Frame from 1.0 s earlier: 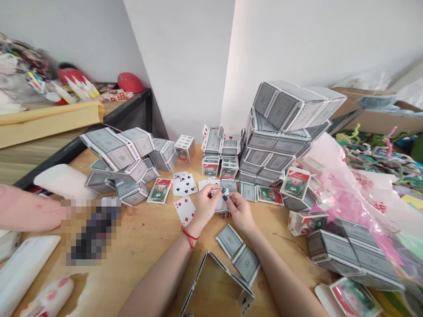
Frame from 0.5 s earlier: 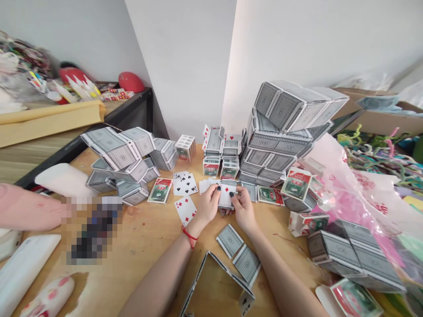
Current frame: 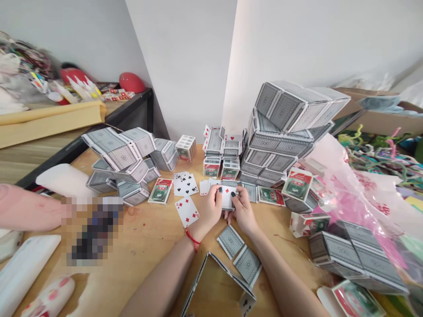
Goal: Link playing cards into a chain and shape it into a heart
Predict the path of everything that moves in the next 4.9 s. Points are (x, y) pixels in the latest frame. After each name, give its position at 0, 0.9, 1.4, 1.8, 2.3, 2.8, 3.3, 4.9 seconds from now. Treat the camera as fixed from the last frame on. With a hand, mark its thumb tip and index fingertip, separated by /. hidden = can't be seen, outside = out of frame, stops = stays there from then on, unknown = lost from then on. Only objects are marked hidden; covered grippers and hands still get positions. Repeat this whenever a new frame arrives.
folded playing card link with diamond face: (228, 195) (226, 197) (227, 199) (227, 199) (225, 202) (218, 213) (213, 205) (212, 199)
left hand: (219, 192)/(223, 190) (221, 194)/(224, 191) (222, 195)/(224, 193) (221, 196)/(224, 193) (218, 199)/(222, 196) (210, 208)/(214, 204) (209, 199)/(209, 198) (216, 192)/(217, 189)
right hand: (232, 195)/(233, 192) (232, 196)/(232, 191) (233, 197)/(233, 193) (232, 196)/(232, 192) (230, 200)/(231, 194) (226, 209)/(227, 203) (223, 200)/(221, 197) unknown

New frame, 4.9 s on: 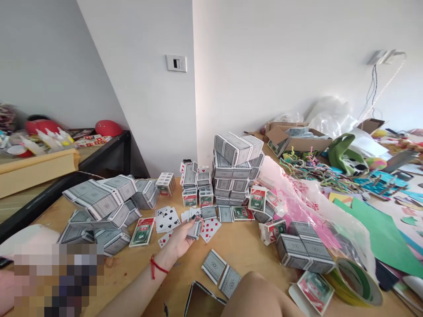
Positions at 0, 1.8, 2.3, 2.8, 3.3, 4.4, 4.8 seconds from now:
folded playing card link with diamond face: (194, 229) (158, 235) (207, 224) (209, 232) stops
left hand: (196, 221)/(197, 218) (161, 225)/(164, 218) (203, 217)/(205, 219) (205, 222)/(207, 226) (206, 223)/(206, 230) stops

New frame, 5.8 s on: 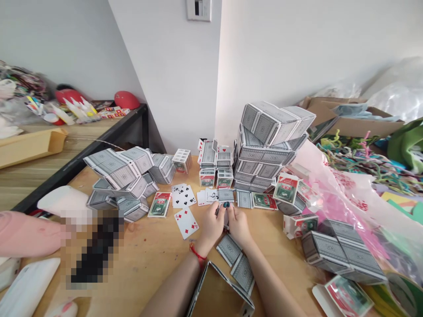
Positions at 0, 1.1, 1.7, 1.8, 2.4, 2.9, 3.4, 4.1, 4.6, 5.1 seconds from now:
folded playing card link with diamond face: (225, 215) (226, 206) (227, 208) (228, 209) (227, 211) (229, 206) (233, 203) (231, 205) (229, 205) (229, 208)
left hand: (224, 207)/(222, 215) (218, 205)/(219, 194) (218, 204)/(223, 200) (219, 204)/(224, 200) (222, 210)/(228, 201) (216, 204)/(217, 198) (226, 210)/(225, 207) (229, 219)/(229, 220) stops
right hand: (228, 205)/(227, 219) (231, 204)/(228, 199) (233, 202)/(228, 207) (234, 202)/(229, 206) (228, 207)/(227, 202) (234, 203)/(231, 199) (241, 201)/(238, 196) (234, 202)/(232, 197) (231, 203)/(228, 198) (230, 204)/(228, 199)

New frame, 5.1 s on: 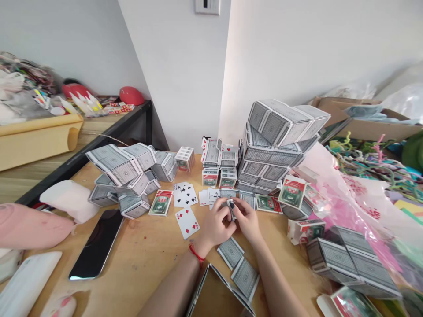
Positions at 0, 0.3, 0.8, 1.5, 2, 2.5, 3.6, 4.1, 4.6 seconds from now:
left hand: (230, 223)/(229, 223) (229, 221)/(226, 223) (228, 220)/(227, 225) (229, 225)/(229, 230) (221, 202)/(222, 202) (225, 205)/(225, 199) (231, 214)/(230, 198) (228, 220)/(227, 197) (223, 216)/(226, 196)
right hand: (233, 206)/(230, 200) (231, 206)/(229, 201) (232, 208)/(231, 201) (233, 207)/(232, 203) (231, 206)/(237, 199) (226, 213)/(232, 202) (234, 203)/(234, 191) (235, 211)/(230, 193) (231, 204)/(225, 196)

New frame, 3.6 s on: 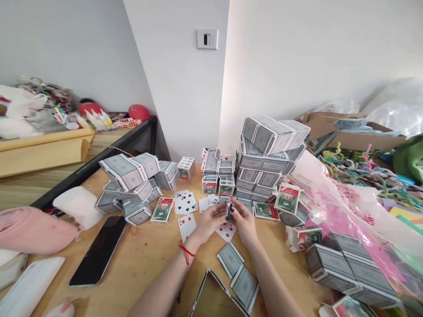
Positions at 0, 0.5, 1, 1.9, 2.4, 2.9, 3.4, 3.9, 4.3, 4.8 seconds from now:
left hand: (229, 219)/(229, 204) (227, 226)/(226, 204) (222, 222)/(225, 202) (221, 224)/(228, 205) (223, 224)/(229, 204) (225, 222)/(231, 204) (227, 222)/(232, 205) (224, 219)/(232, 205) (226, 222)/(233, 206) (222, 214)/(225, 211)
right hand: (232, 209)/(232, 198) (233, 216)/(229, 199) (230, 209)/(224, 203) (231, 211)/(225, 212) (232, 209)/(225, 217) (233, 208)/(226, 214) (231, 208)/(230, 217) (227, 213)/(227, 216) (226, 214)/(225, 210) (227, 213)/(226, 219)

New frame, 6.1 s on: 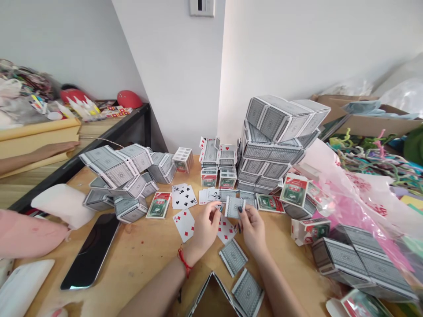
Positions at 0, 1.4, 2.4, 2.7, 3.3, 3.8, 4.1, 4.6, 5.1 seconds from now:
folded playing card link with diamond face: (235, 207) (240, 213) (221, 206) (219, 207) (237, 211) (238, 207) (236, 209) (233, 213) (230, 216)
chain of linked grey-backed playing cards: (215, 284) (215, 283) (205, 224) (205, 224) (200, 222) (199, 238) (205, 252) (201, 257) (201, 252)
grey-backed folded card square: (248, 291) (248, 293) (255, 262) stops
left hand: (217, 211)/(220, 205) (222, 293)/(249, 290) (208, 224)/(221, 220) (209, 227)/(221, 223) (205, 213)/(213, 206) (209, 214)/(207, 212) (208, 218)/(207, 216) (211, 210)/(218, 209) (213, 208)/(216, 216)
right hand: (242, 209)/(239, 210) (251, 205)/(248, 208) (231, 208)/(230, 203) (221, 217)/(215, 201) (240, 209)/(243, 212) (242, 211)/(244, 206) (240, 213)/(242, 211) (234, 219)/(236, 212) (232, 220)/(232, 213)

